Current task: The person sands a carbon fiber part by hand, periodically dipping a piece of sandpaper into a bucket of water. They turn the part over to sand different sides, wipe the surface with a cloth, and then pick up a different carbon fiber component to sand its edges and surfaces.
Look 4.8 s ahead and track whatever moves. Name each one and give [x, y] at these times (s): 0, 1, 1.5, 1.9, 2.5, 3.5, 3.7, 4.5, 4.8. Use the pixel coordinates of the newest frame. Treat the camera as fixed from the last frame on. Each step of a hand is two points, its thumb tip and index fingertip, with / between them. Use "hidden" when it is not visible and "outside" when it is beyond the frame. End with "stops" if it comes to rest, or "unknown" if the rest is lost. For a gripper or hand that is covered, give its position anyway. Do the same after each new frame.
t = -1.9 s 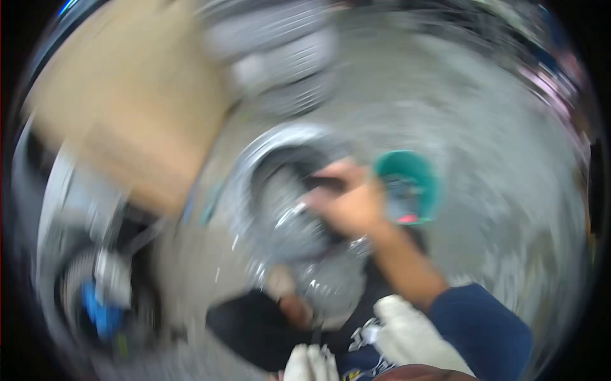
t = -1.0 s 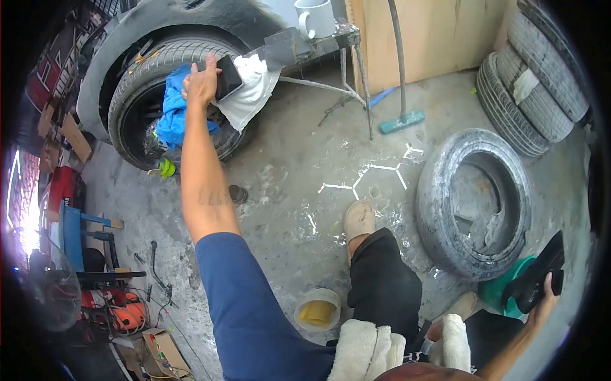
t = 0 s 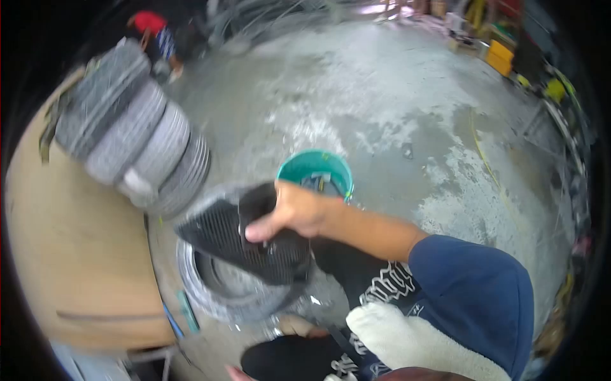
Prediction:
black carbon fiber cover: hidden [229, 284] [256, 285] [266, 286] [268, 279] [266, 278] [262, 278] [271, 277] [269, 273]
folded dark sandpaper: hidden [263, 243] [273, 255] [287, 259] [287, 268] [285, 270] [282, 270] [286, 264] [289, 274]

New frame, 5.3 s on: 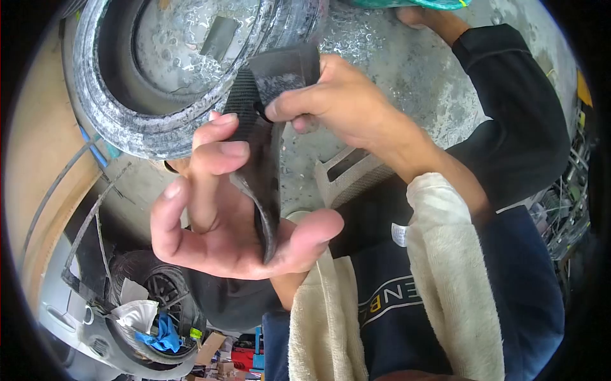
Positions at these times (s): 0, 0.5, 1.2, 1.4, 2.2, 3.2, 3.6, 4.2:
black carbon fiber cover: [256, 152] [274, 155] [266, 154] [267, 148] [259, 147] [223, 129] [231, 107] [209, 141]
folded dark sandpaper: [284, 71] [291, 74] [303, 71] [286, 91] [292, 82] [315, 32] [285, 53] [259, 52]
left hand: [355, 245]/[171, 177] [369, 230]/[181, 172] [307, 280]/[179, 204] [333, 273]/[193, 206] [344, 240]/[139, 174] [83, 187]/[112, 102] [145, 53]/[137, 54] [140, 72]/[156, 60]
right hand: [273, 103]/[268, 89] [275, 108]/[264, 82] [279, 103]/[274, 86] [269, 116]/[266, 93] [270, 106]/[270, 86] [286, 58]/[287, 40] [266, 78]/[266, 61] [264, 84]/[253, 54]

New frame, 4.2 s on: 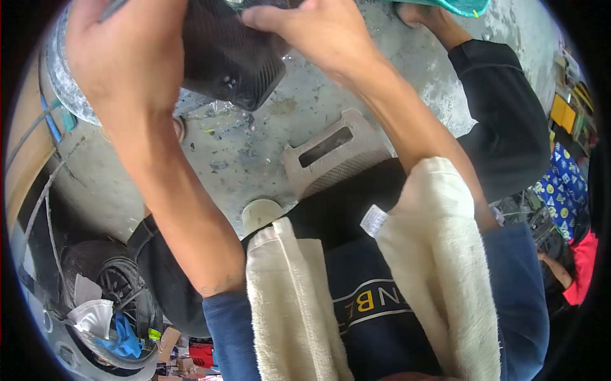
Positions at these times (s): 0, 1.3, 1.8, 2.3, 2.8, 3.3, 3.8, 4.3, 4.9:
black carbon fiber cover: [227, 52] [233, 30] [245, 61] [232, 63] [232, 60] [251, 68] [258, 65] [265, 68] [233, 71]
folded dark sandpaper: [267, 4] outside [310, 1] [299, 4] [288, 7] [279, 10] [301, 7] [303, 22] [343, 34]
right hand: [264, 40]/[258, 6] [298, 23]/[294, 13] [264, 49]/[267, 31] [260, 49]/[262, 32] [280, 38]/[282, 20] [271, 39]/[272, 21] [280, 26]/[284, 9] [282, 46]/[281, 31] [332, 43]/[328, 33]

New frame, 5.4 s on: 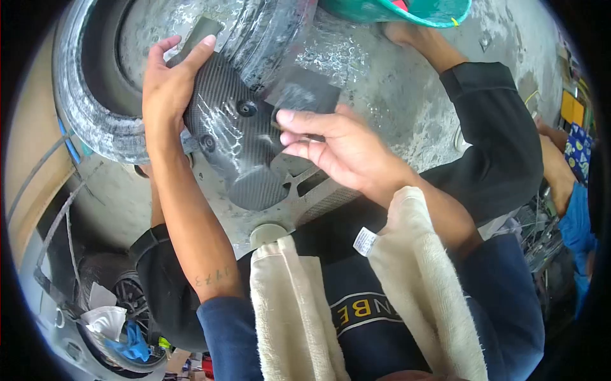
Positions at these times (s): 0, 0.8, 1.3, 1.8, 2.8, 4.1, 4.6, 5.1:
folded dark sandpaper: [305, 95] [258, 76] [254, 68] [261, 61] [249, 72] hidden hidden [240, 88]
left hand: [212, 35]/[182, 40] [220, 25]/[164, 17] [219, 24]/[164, 16] [222, 23]/[169, 18] [223, 29]/[177, 16] unknown
right hand: [290, 105]/[283, 100] [246, 96]/[247, 75] [249, 99]/[253, 85] [244, 85]/[246, 64] [247, 98]/[245, 81] unknown

